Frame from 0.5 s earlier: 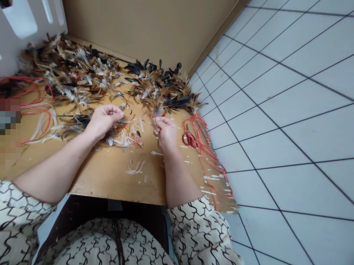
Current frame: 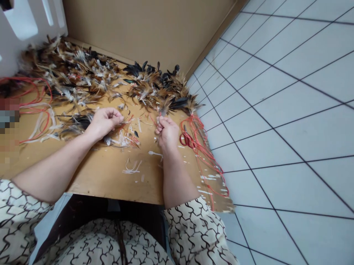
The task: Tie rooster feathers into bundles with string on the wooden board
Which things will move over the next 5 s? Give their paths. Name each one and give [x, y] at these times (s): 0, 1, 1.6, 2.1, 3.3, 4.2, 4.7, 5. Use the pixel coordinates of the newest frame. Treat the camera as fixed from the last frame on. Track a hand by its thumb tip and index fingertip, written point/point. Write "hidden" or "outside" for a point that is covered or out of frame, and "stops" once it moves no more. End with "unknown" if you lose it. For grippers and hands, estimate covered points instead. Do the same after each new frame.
red-handled scissors: [186, 138] [186, 138] [186, 138] [186, 138] [186, 138] [186, 138] [188, 130] [189, 125]
black feather bundle: [180, 103] [180, 103] [179, 108] [171, 121] stops
short red string: [150, 118] [150, 118] [173, 105] [158, 114] [133, 126] [126, 127] [122, 138] [122, 142]
left hand: [123, 119]/[121, 120] [126, 121]/[123, 123] [129, 122]/[125, 124] [134, 126]/[134, 115] [131, 116]/[132, 121] [124, 112]/[127, 113] [126, 118]/[129, 119] [129, 121]/[131, 123]
right hand: [157, 115]/[159, 119] [160, 113]/[158, 110] [179, 106]/[183, 107] [161, 112]/[164, 117] [131, 130]/[133, 134] [127, 136]/[130, 139] [172, 128]/[170, 130] [182, 139]/[183, 137]

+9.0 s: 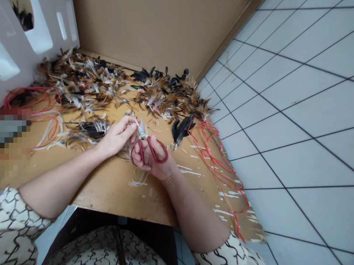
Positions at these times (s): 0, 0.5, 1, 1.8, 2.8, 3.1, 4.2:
red-handled scissors: [145, 143] [149, 143] [148, 143] [165, 135] [163, 139] stops
short red string: [136, 125] [138, 127] [137, 126] [136, 124] [136, 131] [143, 128] [134, 139]
left hand: [138, 124]/[138, 128] [138, 129]/[139, 136] [138, 130]/[137, 137] [136, 121]/[135, 129] [139, 118]/[137, 123] [129, 117]/[129, 118] [127, 128]/[127, 130]
right hand: [147, 130]/[137, 151] [155, 124]/[143, 150] [151, 126]/[142, 150] [157, 128]/[163, 140] [137, 142]/[135, 145] [153, 136]/[154, 142] [179, 138]/[179, 144]

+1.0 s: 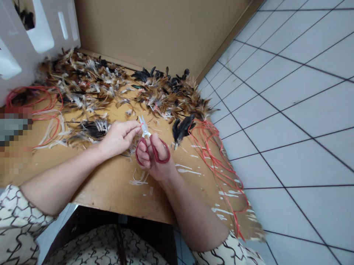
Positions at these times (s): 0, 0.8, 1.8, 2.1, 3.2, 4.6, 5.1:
red-handled scissors: [149, 142] [165, 135] [164, 139] stops
black feather bundle: [182, 128] [182, 128] [182, 128] [182, 128] [183, 128] [170, 117] [172, 116]
short red string: [139, 125] [138, 124] [137, 130] [144, 127] [135, 138] hidden hidden
left hand: [139, 129]/[138, 136] [138, 120]/[136, 129] [140, 118]/[138, 123] [130, 116]/[130, 117] [128, 127]/[128, 129] [122, 120]/[122, 120] [113, 113]/[113, 115]
right hand: [153, 125]/[143, 149] [158, 127]/[164, 139] [138, 141]/[136, 144] [154, 135]/[155, 141] [180, 137]/[180, 144] [184, 128]/[189, 124] [169, 133]/[168, 132]

